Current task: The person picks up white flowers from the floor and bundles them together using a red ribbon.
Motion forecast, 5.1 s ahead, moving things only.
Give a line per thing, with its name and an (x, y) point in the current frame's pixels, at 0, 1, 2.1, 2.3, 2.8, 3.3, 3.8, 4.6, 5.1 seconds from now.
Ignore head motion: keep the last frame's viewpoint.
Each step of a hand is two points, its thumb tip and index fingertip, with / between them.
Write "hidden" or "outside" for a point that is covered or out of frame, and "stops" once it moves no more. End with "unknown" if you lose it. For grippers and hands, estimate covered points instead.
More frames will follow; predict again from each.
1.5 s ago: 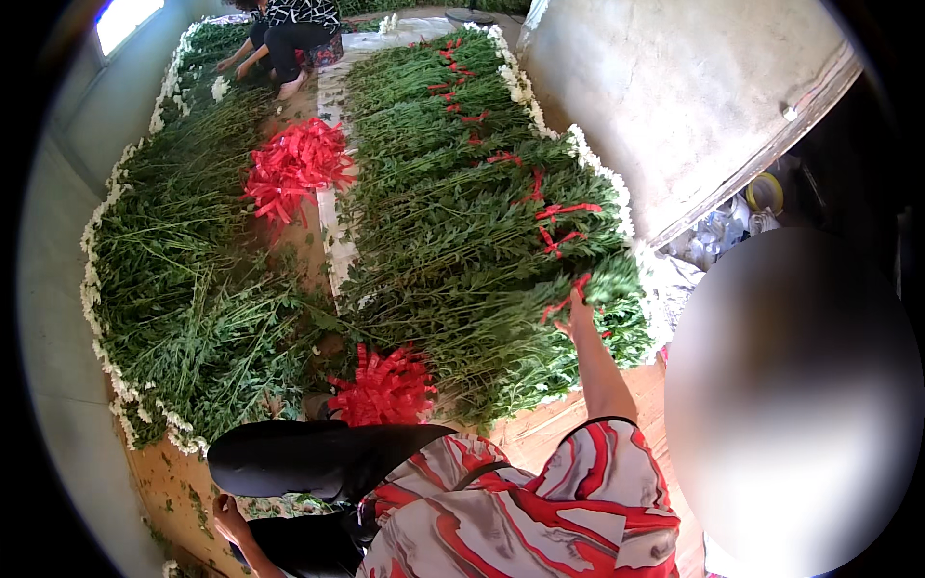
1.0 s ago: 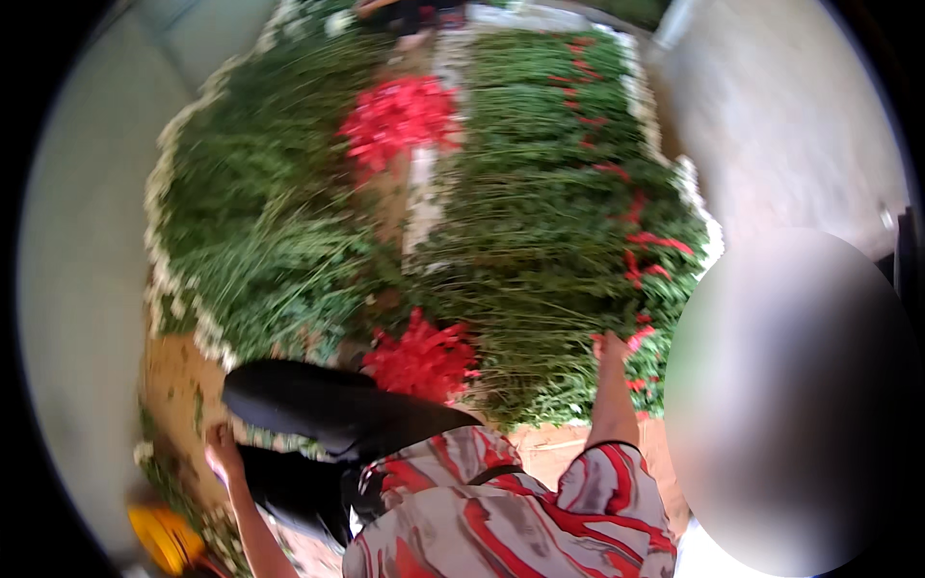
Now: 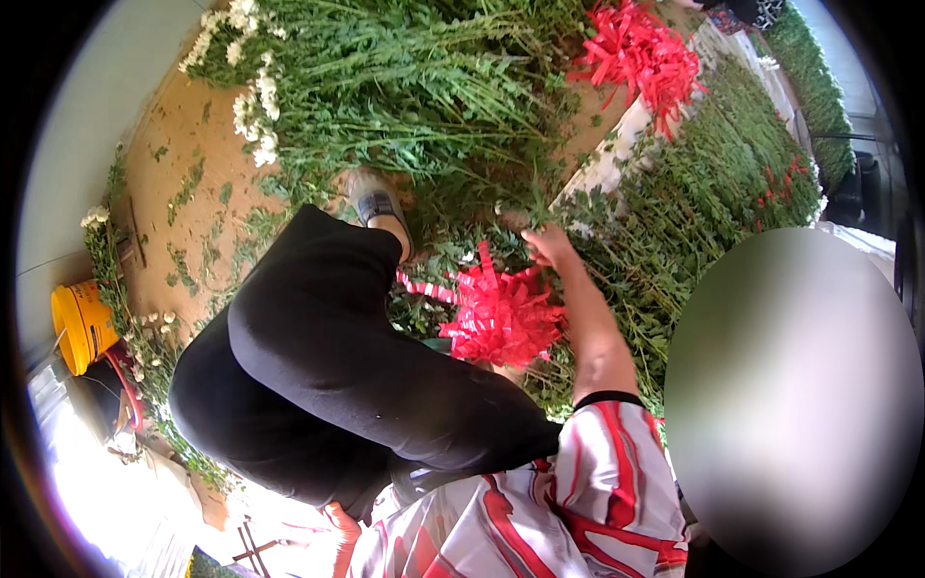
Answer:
bunch of white chrysanthemums: hidden hidden hidden hidden (282, 222) (290, 204) (285, 220) (312, 209) (285, 202)
left hand: (344, 493)/(304, 464) (352, 499)/(332, 464) (270, 337)/(274, 331) (282, 288)/(286, 282) (284, 197)/(306, 188) (293, 188)/(313, 181) (286, 210)/(304, 204) (302, 196)/(312, 187) (305, 190)/(301, 178)
right hand: (531, 230)/(539, 231) (648, 339)/(655, 338) (322, 153)/(318, 142) (396, 149)/(389, 136) (337, 182)/(336, 173) (353, 195)/(348, 191) (342, 159)/(338, 143) (387, 193)/(376, 185) (296, 188)/(280, 175)

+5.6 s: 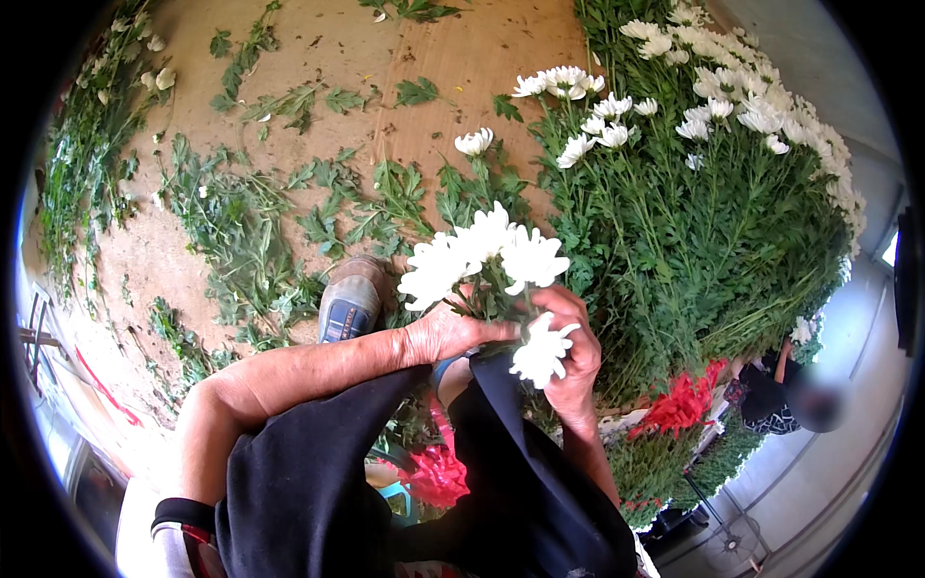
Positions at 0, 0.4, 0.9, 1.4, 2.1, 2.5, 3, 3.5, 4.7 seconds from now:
bunch of white chrysanthemums: (484, 286) (481, 283) (417, 258) (454, 248) (462, 243) (458, 248) (409, 264) (412, 250) (452, 260)
white chrysanthemum stem: (543, 358) (545, 317) (721, 342) (455, 153) (455, 153) (455, 153) (455, 153) (460, 196) hidden
left hand: (512, 338)/(526, 314) (517, 323)/(524, 299) (442, 264)/(459, 270) (483, 286)/(498, 274) (487, 275)/(494, 269) (491, 272)/(501, 278) (442, 271)/(456, 272) (442, 258)/(456, 265) (482, 304)/(499, 281)
right hand: (518, 341)/(534, 323) (531, 318)/(536, 288) (719, 308)/(706, 287) (613, 247)/(618, 235) (507, 289)/(507, 286) (497, 292)/(486, 297) (521, 271)/(533, 264) (498, 247)/(502, 216) (483, 258)/(487, 232)

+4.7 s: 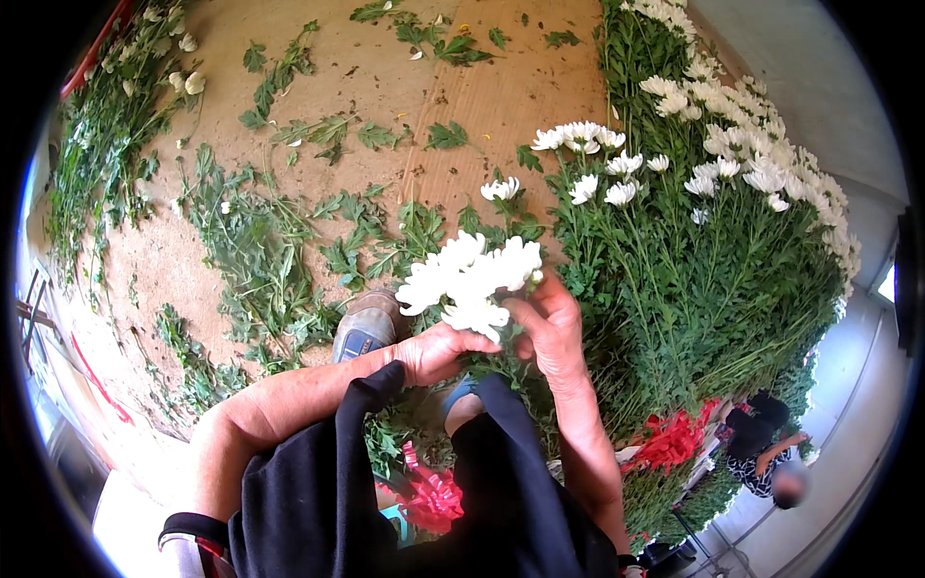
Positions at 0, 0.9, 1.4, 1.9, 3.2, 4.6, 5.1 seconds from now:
bunch of white chrysanthemums: (474, 303) (465, 294) (469, 293) (465, 292) (472, 292) (412, 304) (419, 294)
white chrysanthemum stem: (520, 228) (528, 314) hidden hidden hidden hidden hidden
white chrysanthemum stem: (624, 257) (624, 257) (624, 257) (624, 257) (624, 257) (619, 302) (617, 311)
left hand: (500, 346)/(516, 324) (486, 315)/(502, 309) (497, 324)/(509, 310) (493, 314)/(501, 306) (494, 312)/(509, 310) (433, 302)/(445, 303) (430, 295)/(442, 302)
right hand: (504, 303)/(509, 280) (537, 341)/(538, 321) (522, 351)/(513, 337) (506, 367)/(524, 336) (554, 353)/(558, 336) (609, 327)/(608, 318) (609, 334)/(608, 322)

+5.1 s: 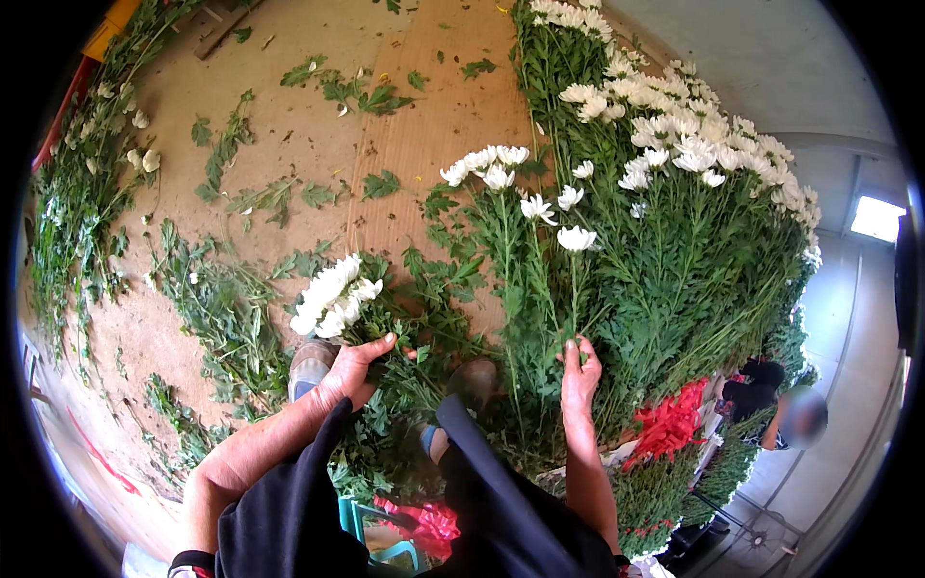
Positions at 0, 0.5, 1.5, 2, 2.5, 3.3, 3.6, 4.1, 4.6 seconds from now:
white chrysanthemum stem: (574, 318) (513, 320) hidden hidden hidden hidden hidden hidden hidden
small cluster of white chrysanthemums: (517, 260) (517, 260) (517, 260) (517, 260) (517, 260) (542, 253) (559, 246) (536, 275) (495, 280)
right hand: (570, 341)/(569, 330) (514, 346)/(516, 341) (526, 317)/(546, 302) (547, 338)/(555, 322) (499, 310)/(495, 304) (551, 280)/(564, 269) (573, 297)/(577, 285) (544, 322)/(550, 310) (505, 327)/(521, 303)

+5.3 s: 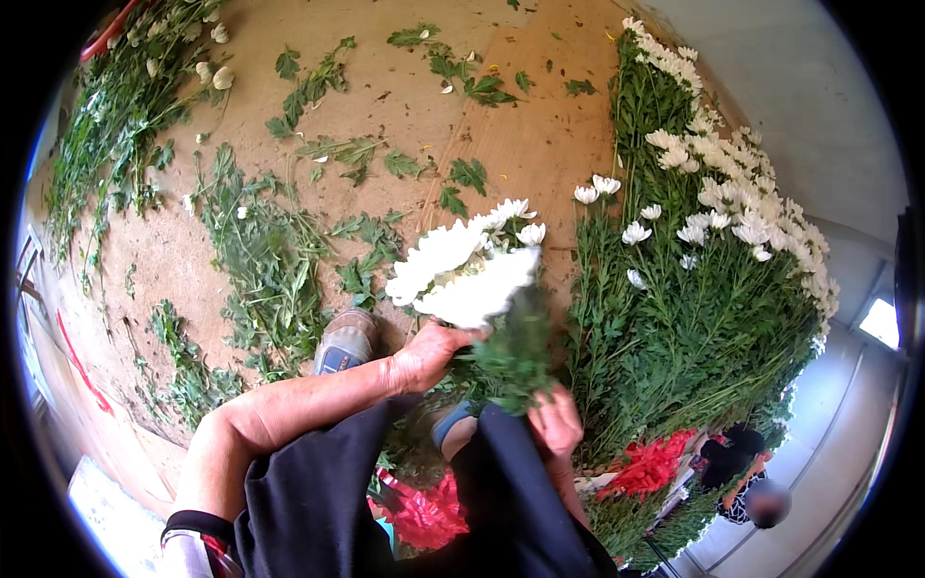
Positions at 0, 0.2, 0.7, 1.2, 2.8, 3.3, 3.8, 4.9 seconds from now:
bunch of white chrysanthemums: (460, 311) (475, 313) (470, 323) (445, 327) (474, 347) (474, 344) (441, 332) (408, 342)
left hand: (479, 339)/(490, 324) (462, 373)/(482, 360) (488, 363)/(496, 339) (447, 354)/(459, 347) (475, 393)/(500, 377) (476, 397)/(503, 364) (450, 357)/(469, 346) (411, 364)/(426, 348)
right hand: (537, 399)/(540, 387) (518, 395)/(517, 383) (498, 403)/(499, 388) (518, 317)/(528, 308) (512, 403)/(516, 395) (506, 405)/(510, 386) (532, 329)/(545, 321) (454, 346)/(447, 325)

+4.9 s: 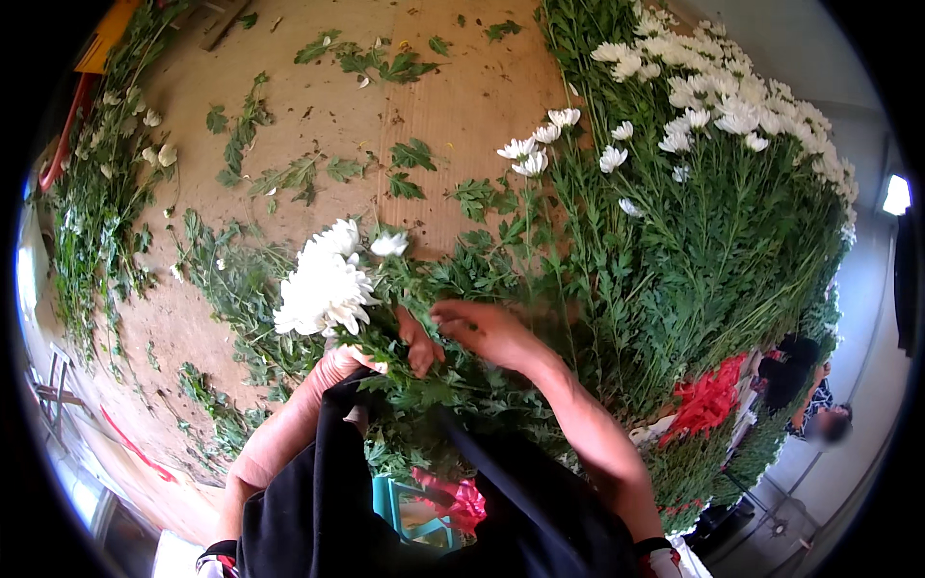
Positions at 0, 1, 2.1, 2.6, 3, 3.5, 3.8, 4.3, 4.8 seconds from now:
bunch of white chrysanthemums: (390, 340) (249, 299) hidden outside outside outside outside outside outside
left hand: (379, 363)/(399, 342) (107, 231)/(141, 184) unknown
right hand: (446, 330)/(436, 311) (565, 335)/(564, 322) outside/(791, 566) outside/(804, 545) (770, 574)/(792, 539) outside/(672, 548) outside/(651, 540) outside outside

